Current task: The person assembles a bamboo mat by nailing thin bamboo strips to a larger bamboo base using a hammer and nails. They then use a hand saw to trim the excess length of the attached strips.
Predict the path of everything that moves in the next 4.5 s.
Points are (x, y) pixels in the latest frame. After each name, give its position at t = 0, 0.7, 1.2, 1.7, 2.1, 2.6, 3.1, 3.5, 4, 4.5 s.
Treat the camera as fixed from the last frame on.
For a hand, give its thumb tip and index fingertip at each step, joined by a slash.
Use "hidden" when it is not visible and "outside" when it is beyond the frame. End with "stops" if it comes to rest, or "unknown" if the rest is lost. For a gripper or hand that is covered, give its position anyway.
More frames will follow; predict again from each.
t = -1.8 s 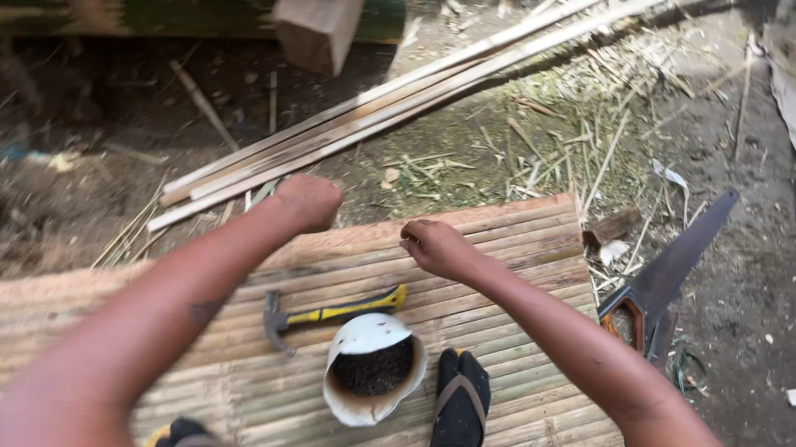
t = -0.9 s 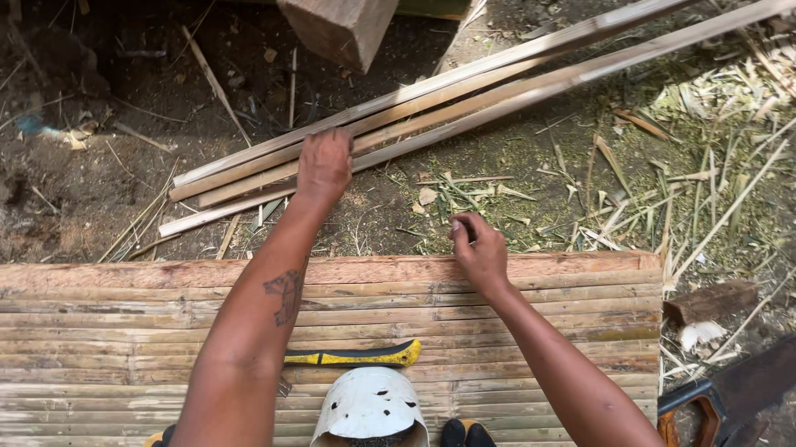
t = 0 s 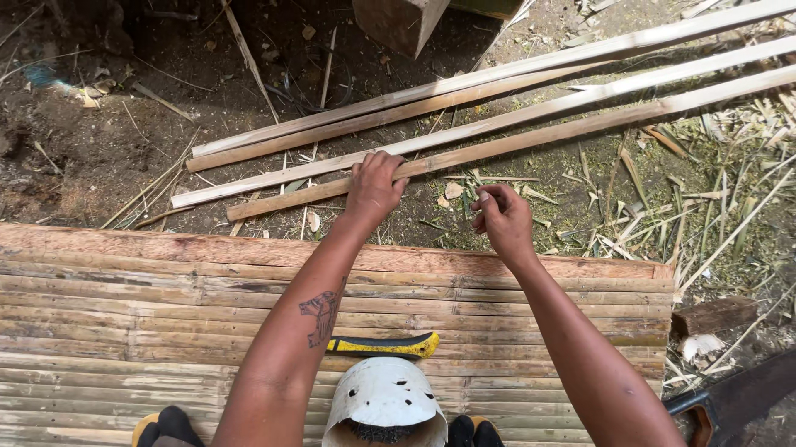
long bamboo strip: (491, 73) (491, 73) (491, 73) (467, 75) (466, 98) (513, 130) (508, 211) (420, 234) (331, 262) (354, 271)
long bamboo strip: (512, 143) (505, 158) stops
long bamboo strip: (488, 125) (467, 129) (475, 135) stops
left hand: (407, 182)/(400, 160) (338, 150)/(350, 160) (357, 133)/(346, 138) (357, 116)/(361, 93) (357, 127)/(363, 132) (412, 172)/(405, 168) (454, 223)/(438, 179) (365, 231)/(340, 231) (258, 283)/(238, 274) (311, 286)/(304, 289)
right hand: (484, 193)/(476, 190) (468, 202)/(462, 201) (468, 201)/(461, 202) (466, 204)/(460, 203) (467, 203)/(461, 202) (524, 143)/(521, 139) (492, 204)/(480, 205) (648, 184)/(597, 170) (565, 179)/(561, 182) (481, 221)/(484, 221)

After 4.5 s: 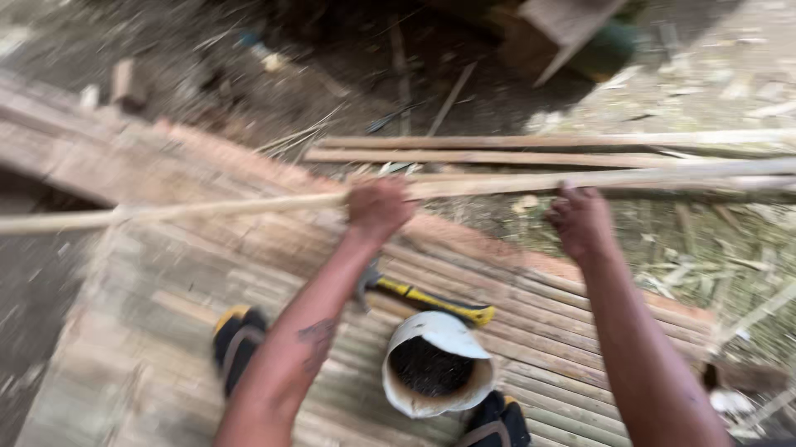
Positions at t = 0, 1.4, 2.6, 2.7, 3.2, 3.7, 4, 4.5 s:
yellow and black claw hammer: (420, 298) (420, 298) (420, 298) (420, 298) (420, 298) (420, 298) (457, 271) (503, 255)
long bamboo strip: (448, 187) outside outside outside (275, 147) (299, 157) (382, 191) (439, 201)
left hand: (408, 190)/(398, 193) (389, 111)/(374, 149) outside outside (366, 214)/(361, 192) (383, 169)/(386, 170) (463, 234)/(467, 231) (500, 334)/(504, 325)
right hand: (559, 181)/(558, 186) outside outside outside (310, 152)/(330, 166) (470, 200)/(478, 200) (499, 288)/(499, 277) (541, 290)/(546, 277)

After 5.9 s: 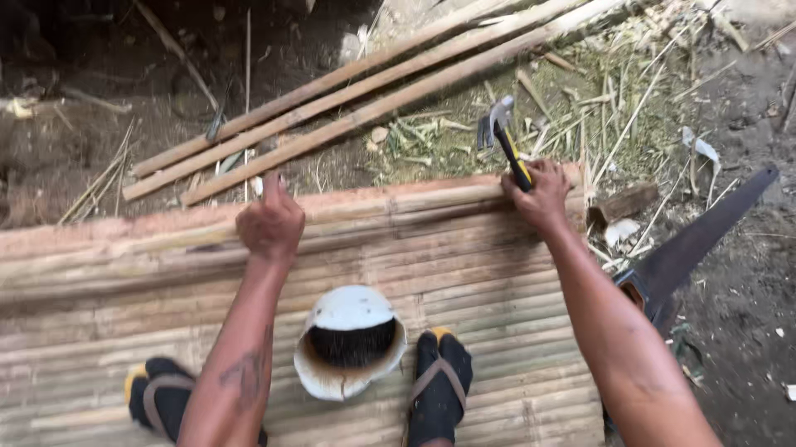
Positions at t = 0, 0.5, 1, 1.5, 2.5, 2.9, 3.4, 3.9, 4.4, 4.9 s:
yellow and black claw hammer: (514, 155) (558, 145) (608, 147) (611, 140) (616, 152) (626, 160) (616, 177) (623, 159) (646, 173) (607, 199)
long bamboo strip: (305, 219) (317, 205) (331, 206) (343, 196) (377, 173) (373, 178) (374, 181) (356, 186) (337, 197) (287, 215)
left hand: (282, 194)/(277, 181) (290, 183)/(285, 171) (302, 180)/(301, 171) (451, 157)/(454, 155) (553, 122)/(555, 116) (556, 136)/(553, 134) (559, 141)/(561, 139) (546, 143)/(561, 116) (541, 149)/(554, 127) (490, 162)/(498, 145)
right hand: (505, 186)/(515, 189) (537, 177)/(559, 172) (569, 167)/(577, 168) (565, 164)/(575, 167) (607, 187)/(603, 189) (618, 194)/(611, 193) (610, 198)/(595, 212) (616, 186)/(605, 205) (629, 189)/(616, 198) (594, 222)/(584, 234)

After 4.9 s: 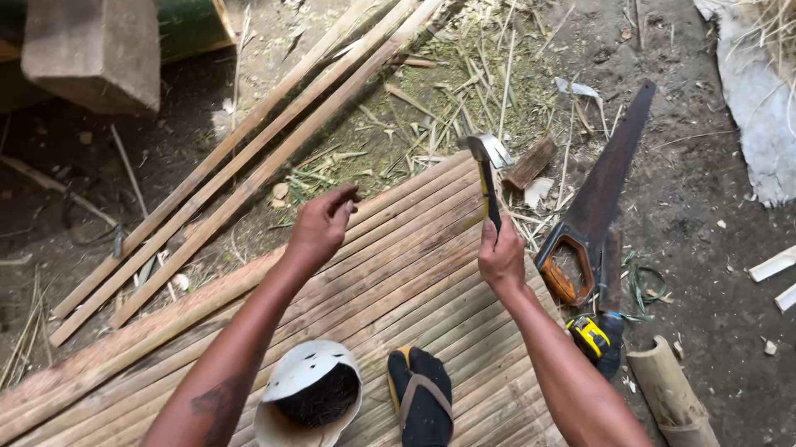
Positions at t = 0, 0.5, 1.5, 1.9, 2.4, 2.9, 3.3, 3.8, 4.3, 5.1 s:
yellow and black claw hammer: (489, 192) (356, 304) (423, 256) (441, 241) (431, 239) (482, 206) (489, 212) (445, 243) (412, 250) (359, 296)
long bamboo strip: (243, 288) (243, 288) (240, 300) (247, 289) (245, 288) (245, 289) (242, 298) (213, 316) stops
left hand: (357, 205)/(361, 185) (325, 430)/(326, 420) (368, 210)/(371, 201) (390, 207)/(394, 205) (394, 209)/(398, 206) (373, 212)/(391, 193) (379, 203)/(386, 188) (363, 232)/(371, 218) (346, 442)/(353, 437) (288, 344)/(297, 336)
right hand: (489, 217)/(489, 228) (379, 326)/(397, 339) (438, 289)/(441, 297) (450, 271)/(447, 287) (442, 273)/(445, 293) (470, 257)/(456, 257) (478, 261)/(470, 271) (455, 271)/(463, 273) (431, 280)/(436, 299) (376, 319)/(393, 326)

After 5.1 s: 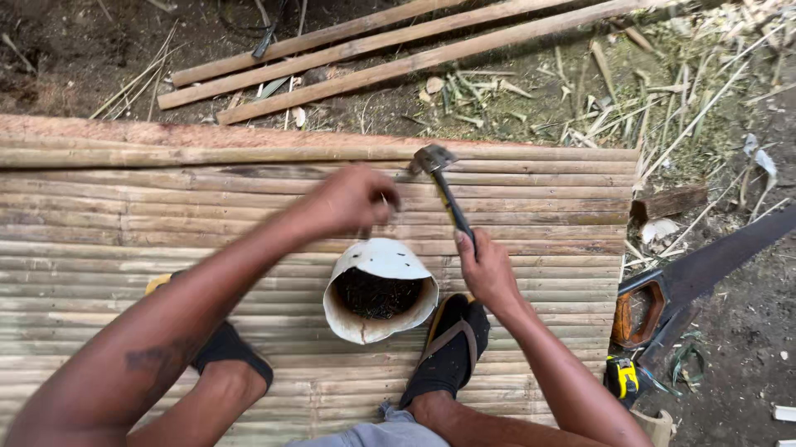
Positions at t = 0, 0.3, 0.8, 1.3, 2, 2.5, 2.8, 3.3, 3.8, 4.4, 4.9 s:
yellow and black claw hammer: (453, 205) (444, 199) (431, 194) (437, 192) (447, 194) (460, 209) (438, 183) (420, 191) (418, 182) (324, 213) (214, 194)
long bamboo strip: (280, 155) (287, 152) (287, 150) (270, 157) (260, 160) (253, 158) (245, 148) (210, 149) (210, 149) (210, 149) (9, 174)
left hand: (380, 213)/(388, 210) (377, 105)/(385, 97) (374, 104)/(377, 96) (378, 158)/(382, 153) (357, 120)/(352, 150) (360, 119)/(354, 154) (358, 118)/(353, 153) (344, 107)/(352, 119) (387, 310)/(391, 299) (258, 312)/(261, 310) (169, 160)/(177, 156)
right hand: (461, 233)/(468, 248) (452, 234)/(460, 245) (441, 225)/(452, 233) (451, 225)/(454, 238) (462, 236)/(464, 246) (459, 229)/(452, 202) (446, 222)/(443, 221) (438, 223)/(451, 222) (434, 210)/(449, 217) (351, 234)/(385, 225) (218, 226)/(245, 244)

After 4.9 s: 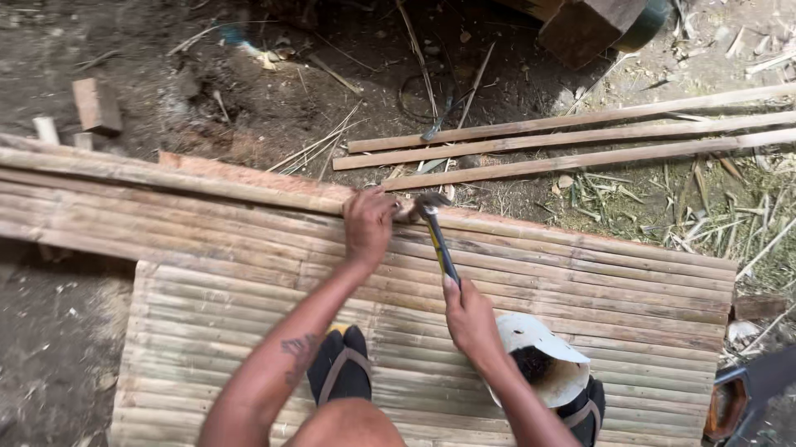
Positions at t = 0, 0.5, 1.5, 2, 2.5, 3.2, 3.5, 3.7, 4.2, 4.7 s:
yellow and black claw hammer: (440, 246) (424, 229) (461, 281) (404, 224) (429, 236) (529, 217) (620, 235) (559, 234) (446, 213) (356, 207)
long bamboo strip: (305, 202) (287, 180) (282, 172) (280, 160) (283, 171) (387, 197) stops
left hand: (393, 206)/(397, 203) (393, 205)/(400, 201) (366, 158)/(346, 181) (361, 158)/(347, 182) (360, 158)/(347, 179) (456, 246)/(463, 243) (515, 391)/(519, 382) (530, 388)/(531, 378) (490, 375)/(489, 366) (484, 356)/(478, 349)
right hand: (448, 277)/(455, 294) (430, 266)/(435, 278) (428, 277)/(421, 275) (405, 266)/(408, 269) (416, 263)/(408, 265) (516, 256)/(496, 271) (605, 277)/(577, 293) (549, 283)/(527, 299) (451, 260)/(446, 284) (367, 255)/(372, 276)

